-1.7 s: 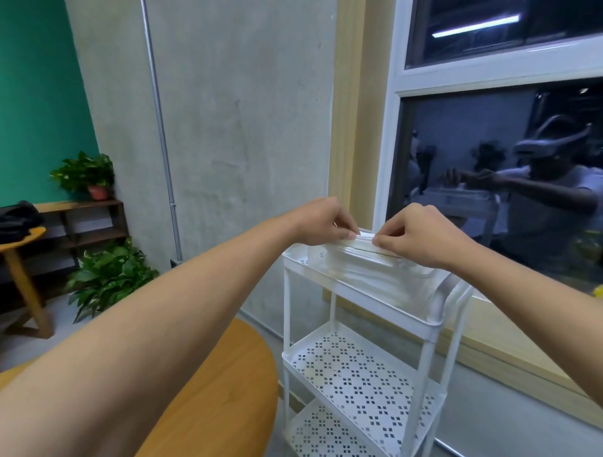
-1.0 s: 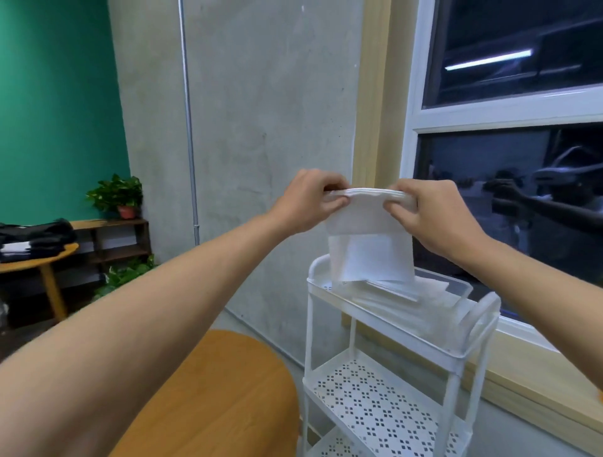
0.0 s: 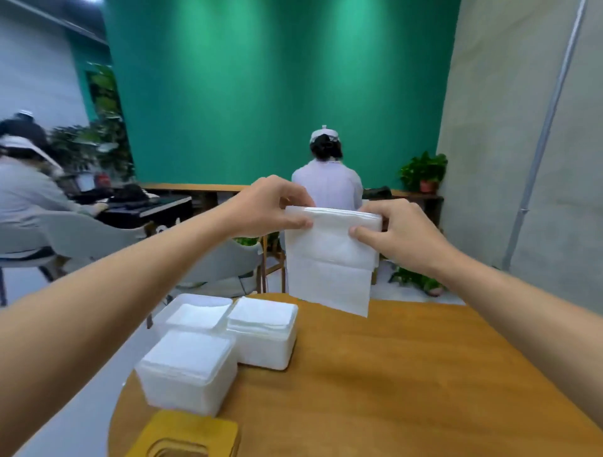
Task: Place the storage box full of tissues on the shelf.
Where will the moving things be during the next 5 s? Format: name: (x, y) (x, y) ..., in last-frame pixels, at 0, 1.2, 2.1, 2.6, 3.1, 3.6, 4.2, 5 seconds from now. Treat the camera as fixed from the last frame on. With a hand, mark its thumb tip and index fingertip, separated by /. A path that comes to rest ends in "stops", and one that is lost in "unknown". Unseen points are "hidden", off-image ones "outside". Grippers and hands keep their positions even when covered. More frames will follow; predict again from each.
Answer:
stack of white tissues: (332, 250) (200, 300) (197, 318) hidden hidden hidden hidden hidden
left hand: (310, 221)/(311, 216) (176, 288)/(180, 284) (177, 312)/(185, 302) (311, 269)/(315, 257) outside outside outside outside
right hand: (354, 229)/(356, 233) (208, 292)/(204, 290) (200, 308)/(203, 299) (342, 279)/(342, 272) outside outside outside outside

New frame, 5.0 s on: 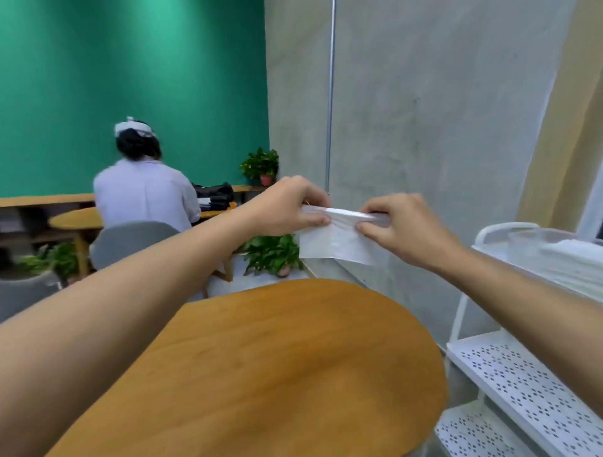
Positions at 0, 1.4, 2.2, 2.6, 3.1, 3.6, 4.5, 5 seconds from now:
stack of white tissues: (339, 234) outside outside stops
left hand: (328, 221)/(327, 220) outside (4, 355)/(18, 338) (213, 274)/(213, 265) (455, 247)/(453, 237) (573, 248)/(581, 245) (584, 248)/(586, 246) (579, 200)/(582, 202)
right hand: (361, 224)/(359, 225) outside/(11, 353) (36, 341)/(47, 325) (229, 274)/(233, 267) (468, 239)/(472, 232) (585, 262)/(591, 263) outside outside

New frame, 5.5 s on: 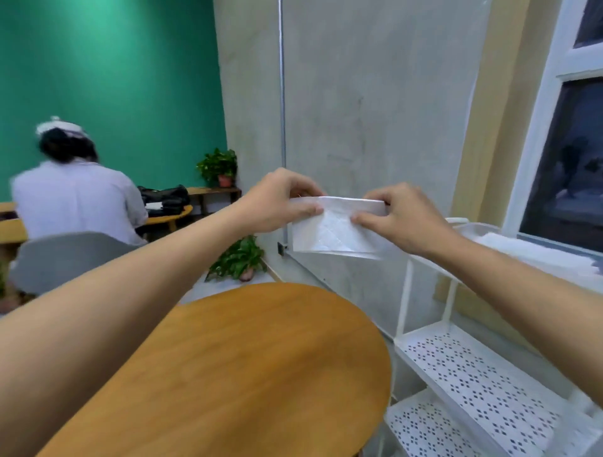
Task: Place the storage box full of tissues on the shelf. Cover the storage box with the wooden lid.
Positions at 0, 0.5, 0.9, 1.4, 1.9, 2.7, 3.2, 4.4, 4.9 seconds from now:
stack of white tissues: (337, 226) outside outside outside outside outside stops
left hand: (319, 209)/(322, 204) outside outside outside outside outside outside outside outside
right hand: (355, 216)/(363, 224) outside/(19, 337) outside outside outside outside outside outside outside

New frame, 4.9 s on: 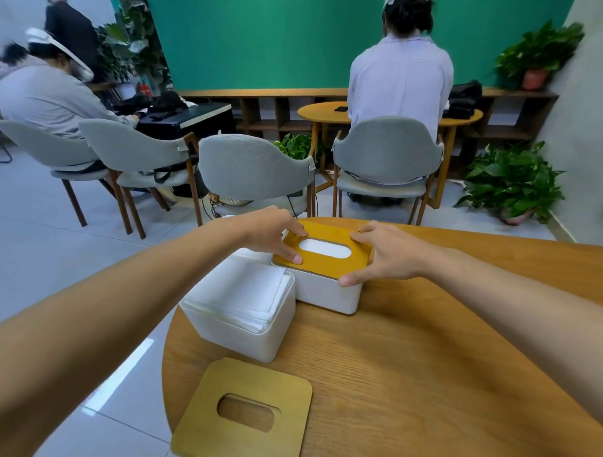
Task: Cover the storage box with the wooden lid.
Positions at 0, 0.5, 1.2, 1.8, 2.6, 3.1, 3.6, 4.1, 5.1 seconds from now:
slotted wooden lid: (247, 412) (247, 412) (247, 412) (247, 412) (257, 395) (259, 351) (239, 280) (240, 283) (240, 288)
left hand: (299, 258)/(307, 230) (300, 263)/(306, 234) (303, 263)/(306, 233) (273, 256)/(280, 247) outside/(234, 373) (209, 419)/(236, 334) (197, 301)/(220, 261) (203, 309)/(224, 265) (211, 304)/(224, 270)
right hand: (340, 282)/(351, 230) (341, 279)/(350, 231) (342, 275)/(352, 230) (339, 282)/(342, 243) outside/(288, 377) outside/(293, 327) (237, 330)/(269, 265) (245, 341)/(267, 264) (251, 324)/(268, 263)

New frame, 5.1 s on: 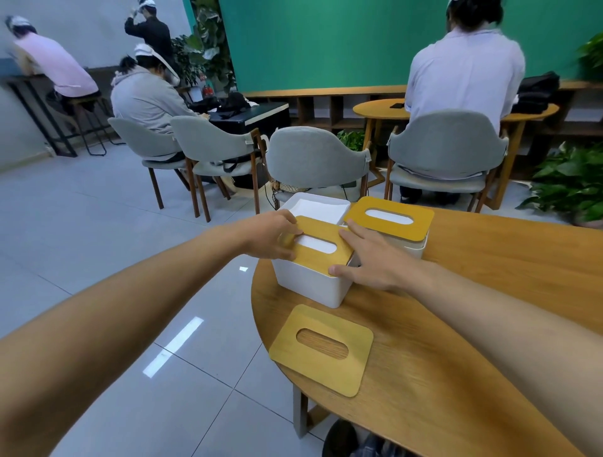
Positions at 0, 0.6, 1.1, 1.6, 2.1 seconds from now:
slotted wooden lid: (322, 344) (320, 336) (329, 281) (314, 193) (313, 210)
left hand: (294, 253)/(303, 230) (287, 371)/(295, 327) (292, 316)/(305, 270) (290, 206)/(298, 182) (289, 219)/(300, 198)
right hand: (329, 267)/(341, 225) (337, 408)/(348, 325) (349, 342)/(355, 265) (320, 210)/(337, 183) (320, 224)/(334, 202)

